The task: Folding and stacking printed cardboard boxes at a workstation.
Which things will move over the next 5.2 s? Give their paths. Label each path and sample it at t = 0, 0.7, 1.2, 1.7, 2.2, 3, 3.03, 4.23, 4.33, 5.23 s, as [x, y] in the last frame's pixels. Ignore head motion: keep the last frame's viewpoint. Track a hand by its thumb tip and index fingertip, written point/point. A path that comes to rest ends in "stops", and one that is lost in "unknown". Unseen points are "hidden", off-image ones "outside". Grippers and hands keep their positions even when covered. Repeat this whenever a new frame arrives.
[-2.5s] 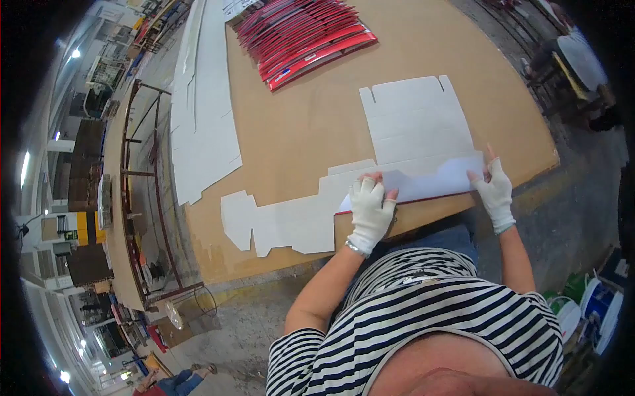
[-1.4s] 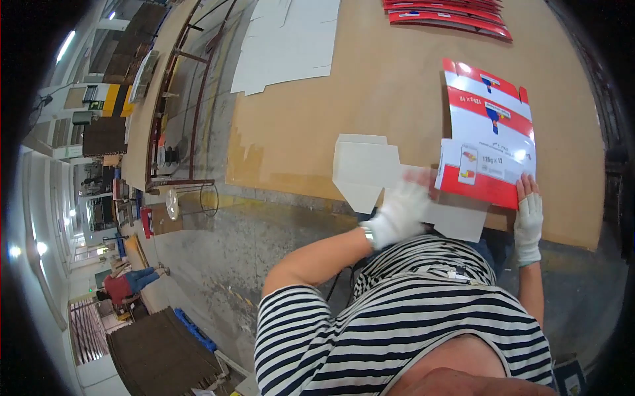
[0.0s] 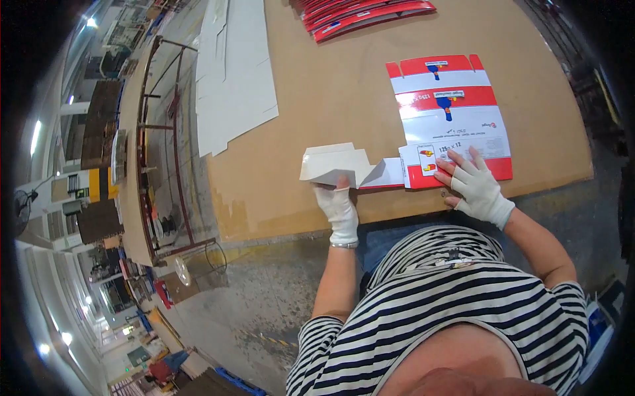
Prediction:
red and white printed cardboard box: [442, 144] [442, 137] [444, 135] [442, 123] [392, 47] [378, 27] stops
red and white printed cardboard box: [240, 94] [240, 94] [240, 94] [240, 94] [243, 104] [291, 96] [308, 97] [453, 150] [453, 152] [491, 166]
left hand: [345, 176]/[316, 164] [403, 193]/[396, 157] [405, 194]/[397, 159] [390, 128]/[364, 97] [228, 140]/[213, 153] [302, 160]/[285, 147] [324, 167]/[305, 149] [433, 201]/[434, 186] [434, 187]/[433, 171] [472, 238]/[480, 186]
right hand: [451, 200]/[440, 172] [444, 193]/[429, 175] [441, 199]/[430, 177] [446, 187]/[430, 169] [384, 103]/[365, 84] [344, 166]/[319, 133] [350, 173]/[325, 140] [512, 195]/[525, 169] [509, 188]/[527, 163] [513, 185]/[517, 165]

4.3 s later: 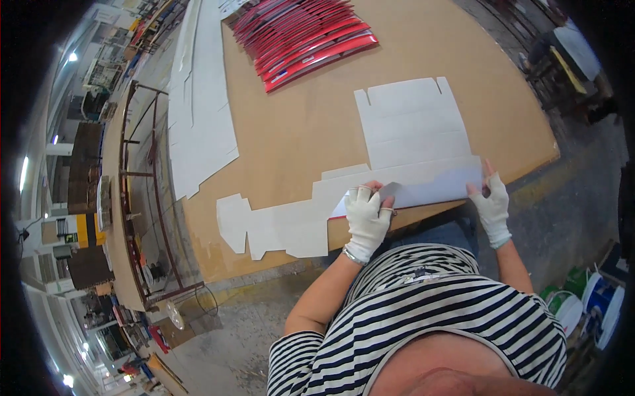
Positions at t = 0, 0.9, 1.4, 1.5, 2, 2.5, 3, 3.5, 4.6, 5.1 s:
red and white printed cardboard box: [397, 168] [437, 172] [376, 173] [375, 174] [378, 164] [379, 164] [386, 154] [389, 153] [364, 115] [333, 77]
left hand: [390, 205]/[387, 189] [438, 247]/[436, 195] [335, 252]/[336, 229] [330, 241]/[334, 229] [355, 220]/[338, 188] [314, 234]/[263, 218] [328, 204]/[311, 186] [365, 214]/[354, 182] [308, 140]/[274, 120] [197, 181]/[185, 197]
right hand: [469, 190]/[484, 160] [470, 185]/[471, 165] [456, 175]/[444, 156] [457, 174]/[444, 155] [433, 201]/[409, 183] [415, 213]/[398, 193] [412, 207]/[395, 192] [405, 209]/[388, 194] [384, 170]/[362, 158] [331, 115]/[317, 105]

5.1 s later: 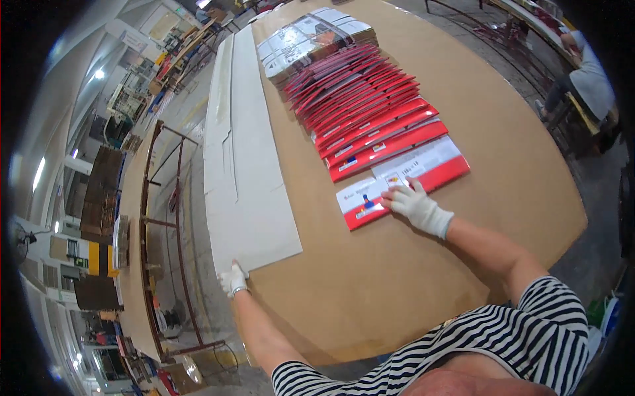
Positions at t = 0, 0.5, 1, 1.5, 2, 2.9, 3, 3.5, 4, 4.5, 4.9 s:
red and white printed cardboard box: [407, 176] [394, 162] stops
red and white printed cardboard box: [255, 220] [259, 223] [422, 300] [472, 297] [470, 280] [458, 284] [459, 284] [469, 269] [466, 281] [469, 273] [468, 266]
left hand: [235, 260]/[220, 273] [232, 273]/[220, 272] [391, 323]/[369, 313] [417, 320]/[414, 306] [458, 301]/[457, 279] [428, 341]/[426, 316] [413, 340]/[412, 319] [407, 303]/[404, 292] [379, 339]/[345, 318] [385, 305]/[364, 294] [432, 317]/[427, 288]
right hand: [394, 210]/[380, 200] [393, 248]/[378, 228] [476, 291]/[468, 291] [523, 298]/[521, 291] [522, 274]/[545, 249] [508, 270]/[501, 255] [508, 268]/[500, 253] [508, 272]/[499, 256] [477, 307]/[466, 289] [476, 303]/[464, 290] [471, 298]/[458, 290]

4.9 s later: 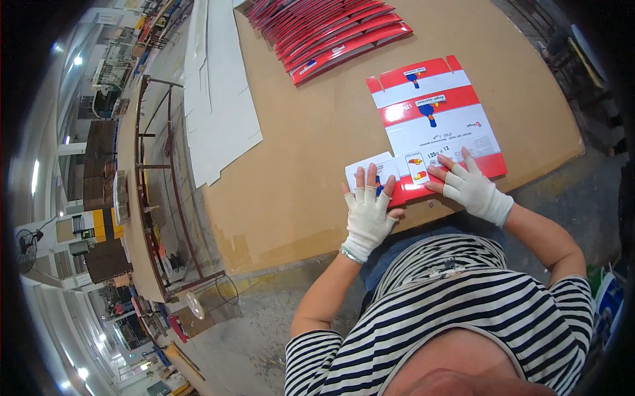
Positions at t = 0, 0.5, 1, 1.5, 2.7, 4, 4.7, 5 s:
red and white printed cardboard box: [429, 142] [428, 139] [429, 131] [385, 86] [353, 52] stops
red and white printed cardboard box: [224, 121] [224, 121] [224, 121] [231, 126] [314, 145] [425, 176] [442, 158] [490, 170]
left hand: [402, 212]/[392, 175] [400, 206]/[387, 172] [392, 155]/[354, 124] [227, 166]/[213, 178] [362, 203]/[323, 181] [373, 204]/[365, 188] [451, 208]/[442, 162] [474, 234]/[479, 184]
right hand: [446, 194]/[429, 181] [442, 200]/[429, 183] [444, 194]/[429, 181] [399, 124]/[380, 109] [392, 157]/[380, 156] [501, 208]/[498, 189] [492, 220]/[503, 201] [492, 198]/[484, 205]

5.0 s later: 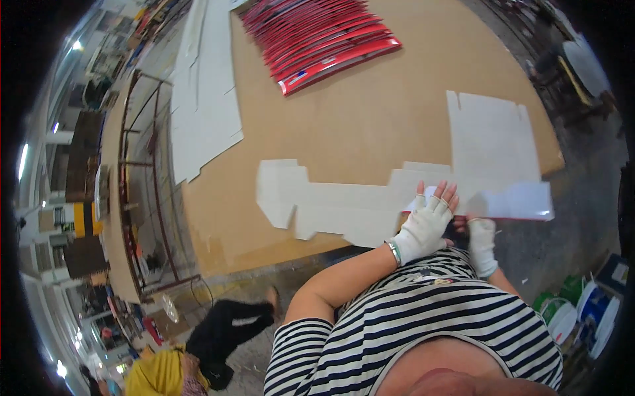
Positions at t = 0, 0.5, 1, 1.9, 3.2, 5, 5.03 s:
red and white printed cardboard box: [466, 183] [399, 169] [407, 155] [403, 159] [402, 154] [372, 100] [374, 96]
red and white printed cardboard box: [206, 119] [206, 119] [206, 119] [206, 119] [206, 119] [220, 131] [223, 128]
left hand: [449, 246]/[455, 196] [390, 251]/[384, 218] [336, 217]/[337, 206] [307, 212]/[258, 213] [375, 219]/[361, 183] [212, 158]/[200, 172] [206, 161]/[193, 177]
right hand: [468, 211]/[459, 217] [467, 181]/[457, 162] [472, 179]/[462, 155] [424, 217]/[409, 194] [414, 216]/[400, 199] [372, 130]/[357, 112] [366, 126]/[352, 110]

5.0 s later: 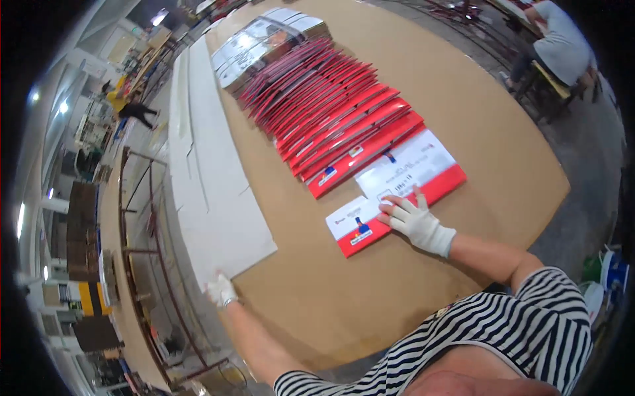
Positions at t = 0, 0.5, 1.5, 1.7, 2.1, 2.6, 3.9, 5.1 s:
red and white printed cardboard box: [399, 188] [343, 158] [347, 150] stops
red and white printed cardboard box: [228, 228] [217, 247] [481, 278] [491, 271] [488, 265] [490, 253] [490, 254] [478, 258]
left hand: [221, 269]/[210, 285] [200, 288]/[186, 301] [388, 310]/[397, 290] [406, 302]/[416, 288] [450, 294]/[454, 283] [474, 271]/[467, 240] [408, 304]/[405, 295] [389, 294]/[354, 285]
right hand: [395, 219]/[379, 207] [339, 178]/[322, 160] [519, 267]/[514, 266] [529, 262]/[523, 260] [516, 259]/[526, 232] [502, 268]/[502, 255] [504, 246]/[502, 229] [469, 288]/[459, 271]

